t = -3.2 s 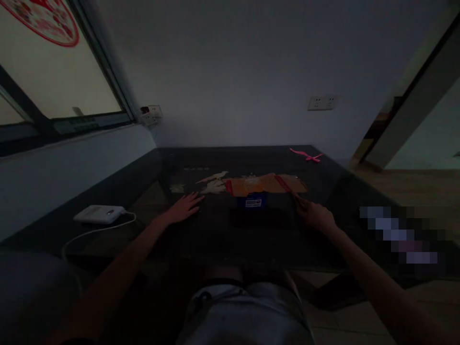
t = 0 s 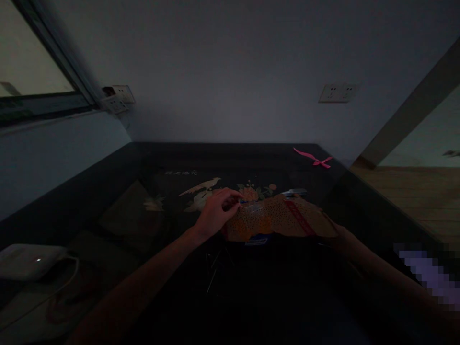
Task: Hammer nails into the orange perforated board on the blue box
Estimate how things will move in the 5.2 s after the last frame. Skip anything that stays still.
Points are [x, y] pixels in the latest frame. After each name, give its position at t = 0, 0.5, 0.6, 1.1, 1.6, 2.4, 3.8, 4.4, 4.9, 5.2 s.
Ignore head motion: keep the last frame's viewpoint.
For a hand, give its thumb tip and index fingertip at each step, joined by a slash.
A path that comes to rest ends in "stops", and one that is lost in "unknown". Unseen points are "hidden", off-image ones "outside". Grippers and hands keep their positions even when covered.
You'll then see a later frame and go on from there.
wooden-handled hammer: [316, 207] [339, 194] [347, 190] [296, 207] [285, 224] [286, 224] [288, 222] [283, 232] [285, 225] [283, 230]
left hand: [239, 204]/[241, 199] [242, 207]/[244, 206] [242, 207]/[244, 206] stops

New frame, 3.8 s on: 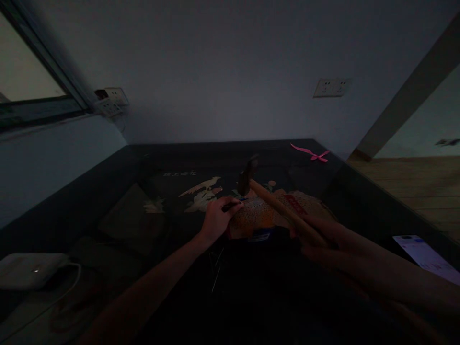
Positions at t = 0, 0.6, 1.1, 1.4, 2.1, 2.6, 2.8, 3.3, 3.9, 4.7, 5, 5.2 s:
wooden-handled hammer: [290, 216] [285, 226] [286, 219] [285, 224] [285, 225] [287, 220] [286, 223] [285, 226] [294, 221] [332, 239] [333, 244] [339, 254]
left hand: [241, 205]/[242, 206] [240, 206]/[241, 206] [241, 205]/[242, 205] [241, 205]/[241, 205] [240, 206]/[241, 205] [241, 206]/[241, 205] [240, 206]/[241, 205] [240, 206]/[241, 205] [241, 205]/[243, 205] [209, 214]/[210, 206] [208, 273]/[213, 271] [220, 295]/[224, 285]
right hand: [298, 249]/[283, 234] [296, 255]/[279, 241] [295, 250]/[282, 238] [296, 253]/[280, 239] [296, 252]/[282, 236] [297, 252]/[284, 240] [295, 251]/[282, 235] [296, 253]/[282, 240] [305, 252]/[290, 233] [351, 278]/[330, 253] [348, 284]/[329, 257] [360, 301]/[334, 269]

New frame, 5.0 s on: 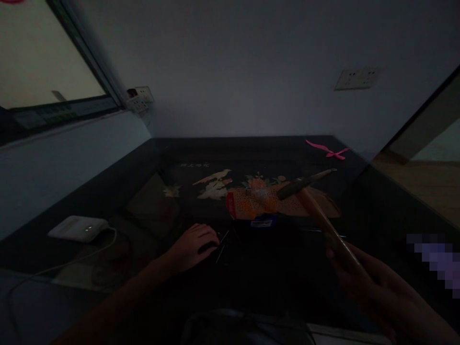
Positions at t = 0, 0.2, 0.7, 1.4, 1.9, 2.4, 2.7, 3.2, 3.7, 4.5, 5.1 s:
wooden-handled hammer: [330, 231] [335, 240] [342, 246] [326, 231] [324, 225] [314, 212] [299, 202] [293, 204] [300, 196] [299, 199] [291, 208]
thin metal nail: hidden hidden [237, 256] [246, 182] [252, 188] [251, 190] stops
left hand: [213, 247]/[218, 246] [223, 266]/[226, 259] [230, 251]/[230, 253] [246, 187]/[245, 180] [251, 187]/[251, 187] [250, 191]/[251, 189] stops
right hand: [338, 264]/[326, 244] [346, 278]/[330, 255] [355, 288]/[338, 259] [329, 258]/[319, 243] [328, 252]/[318, 238] [319, 237]/[311, 221] [304, 229]/[293, 208] [298, 225]/[286, 213] [302, 221]/[291, 203] [300, 226]/[290, 209] [297, 230]/[288, 215]

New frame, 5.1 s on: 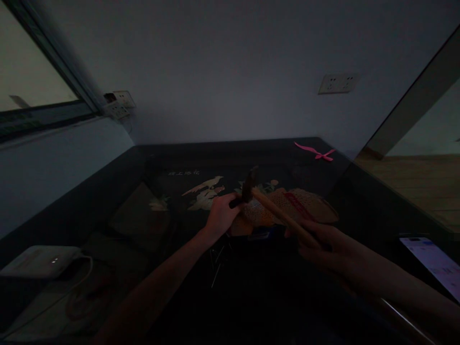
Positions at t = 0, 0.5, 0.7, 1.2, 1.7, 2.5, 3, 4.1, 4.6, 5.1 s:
wooden-handled hammer: [290, 221] [293, 218] [292, 219] [290, 222] [293, 219] [294, 219] [293, 217] [321, 228] [325, 239] [330, 237]
left hand: [244, 203]/[245, 201] [245, 203]/[246, 201] [245, 204]/[244, 195] [245, 203]/[244, 195] [245, 203]/[244, 196] [245, 203]/[245, 196] [245, 203]/[244, 196] [212, 212]/[213, 206] [216, 261]/[213, 259] [207, 243]/[208, 243]
right hand: [300, 248]/[287, 228] [300, 246]/[289, 226] [300, 247]/[289, 227] [298, 248]/[288, 229] [300, 246]/[287, 227] [300, 247]/[289, 229] [301, 248]/[288, 229] [334, 264]/[318, 241] [338, 273]/[320, 251] [346, 274]/[328, 252]

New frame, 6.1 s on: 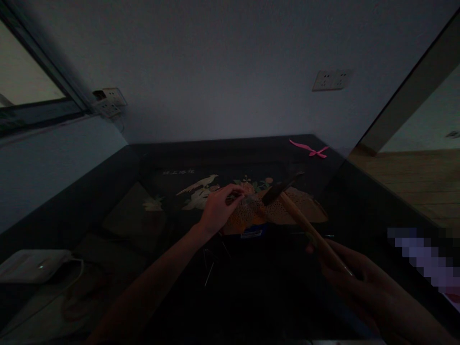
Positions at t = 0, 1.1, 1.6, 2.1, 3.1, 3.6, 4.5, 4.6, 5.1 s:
wooden-handled hammer: [311, 231] [286, 217] [291, 213] [293, 210] [287, 220] [290, 218] [291, 216] [286, 222] [287, 222]
right hand: [319, 262]/[305, 248] [296, 244]/[283, 224] [297, 242]/[287, 219] [298, 242]/[289, 218] [296, 245]/[287, 226] [300, 247]/[286, 225] stops

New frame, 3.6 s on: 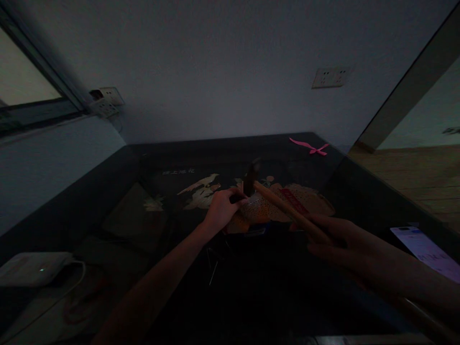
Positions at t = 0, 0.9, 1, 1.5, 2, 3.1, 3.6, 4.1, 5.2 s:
wooden-handled hammer: [295, 215] [295, 213] [290, 219] [291, 219] [294, 215] [296, 216] [341, 221] [334, 222] [318, 225]
thin metal nail: [213, 274] [213, 274] [213, 274] [213, 274] [213, 274] [213, 274] [213, 274] [212, 278] [236, 186]
left hand: [245, 201]/[247, 200] [245, 201]/[247, 200] [244, 201]/[247, 199] [244, 201]/[247, 199] [244, 200]/[247, 199] [244, 201]/[247, 199] [217, 191]/[217, 181] [208, 284]/[204, 283] [232, 192]/[233, 187]
right hand: [305, 244]/[290, 223] [306, 243]/[292, 220] [304, 244]/[290, 225] [304, 245]/[291, 224] [305, 245]/[292, 222] [307, 243]/[296, 222] [368, 264]/[342, 239] unknown

